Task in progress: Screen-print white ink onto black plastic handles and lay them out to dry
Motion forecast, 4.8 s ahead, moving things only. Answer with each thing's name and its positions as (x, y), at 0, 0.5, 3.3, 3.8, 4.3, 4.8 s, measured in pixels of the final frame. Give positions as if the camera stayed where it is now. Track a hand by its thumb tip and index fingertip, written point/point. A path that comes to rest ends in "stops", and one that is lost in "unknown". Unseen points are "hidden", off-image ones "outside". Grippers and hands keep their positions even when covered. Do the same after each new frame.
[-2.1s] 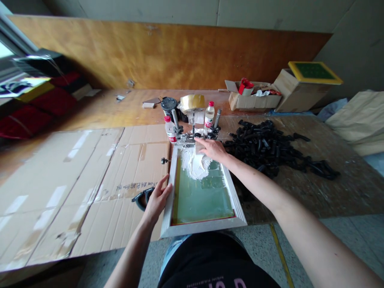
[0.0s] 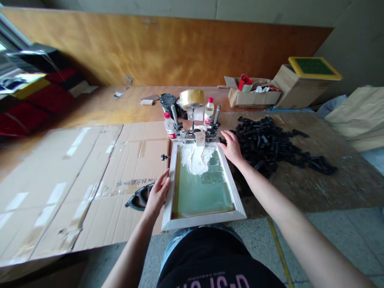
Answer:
screen-printing frame with green mesh: (201, 184) (201, 181) (202, 181) (200, 182) (200, 180) (203, 143)
small wooden squeegee: (200, 138) (202, 166) (201, 136) (199, 168) (199, 157) (200, 125)
left hand: (170, 178)/(169, 172) (176, 183)/(172, 176) (162, 172)/(169, 170) (174, 185)/(171, 179) (174, 184)/(170, 177) (153, 144)/(161, 141)
right hand: (220, 143)/(219, 134) (206, 168)/(203, 171) unknown

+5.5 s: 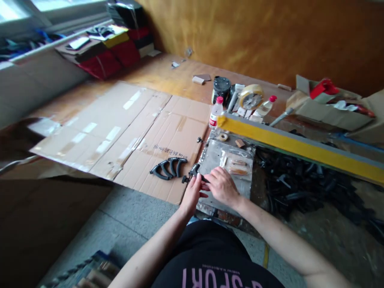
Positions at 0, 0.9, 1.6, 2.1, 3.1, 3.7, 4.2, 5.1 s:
black plastic handle: (197, 173) (172, 156) stops
black plastic handle: (165, 169) hidden (156, 160) stops
black plastic handle: (158, 173) hidden (145, 162) stops
right hand: (206, 181)/(205, 179) (169, 169)/(173, 162) (176, 166)/(174, 161) (173, 167)/(172, 164) (173, 169)/(172, 168) stops

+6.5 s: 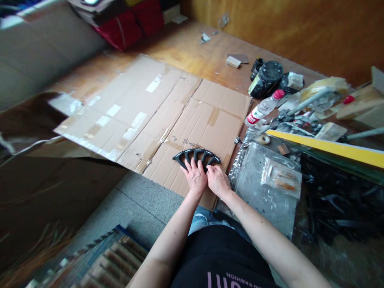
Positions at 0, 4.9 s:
left hand: (203, 167)/(200, 162) outside

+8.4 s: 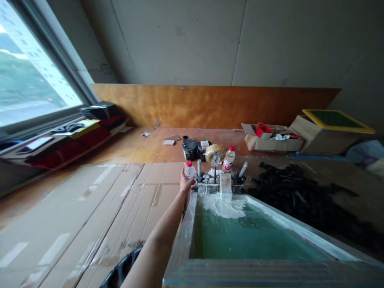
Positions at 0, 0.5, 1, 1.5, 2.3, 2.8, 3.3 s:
white wiping cloth: hidden hidden (248, 264) (254, 279) (263, 264) (249, 282) (250, 284)

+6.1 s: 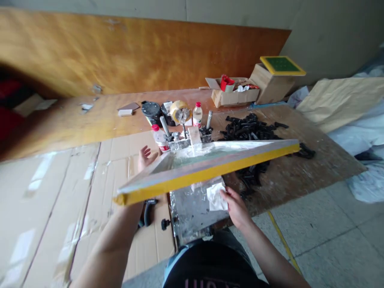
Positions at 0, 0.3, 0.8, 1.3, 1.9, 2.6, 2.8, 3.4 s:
white wiping cloth: (217, 197) (223, 202) (214, 204) (183, 212) (199, 222) (203, 201) (203, 194) (189, 212)
black plastic handle: (148, 210) (147, 204) (147, 207) (184, 220) (184, 217) (158, 213) stops
black plastic handle: (142, 213) (142, 213) (142, 213) (142, 213) (142, 213) (141, 207) (146, 204) (178, 223)
left hand: (157, 153)/(149, 147) (148, 205)/(145, 203) (152, 214)/(148, 213) (184, 224)/(183, 222) (183, 225)/(181, 223) (146, 211)/(140, 213) (149, 211)/(146, 211) (182, 225)/(181, 223)
right hand: (221, 191)/(218, 189) (225, 196)/(222, 194) (214, 199)/(212, 197) (190, 213)/(179, 213) (207, 220)/(196, 223) (204, 198)/(201, 193) (202, 191)/(200, 186) (196, 217)/(185, 218)

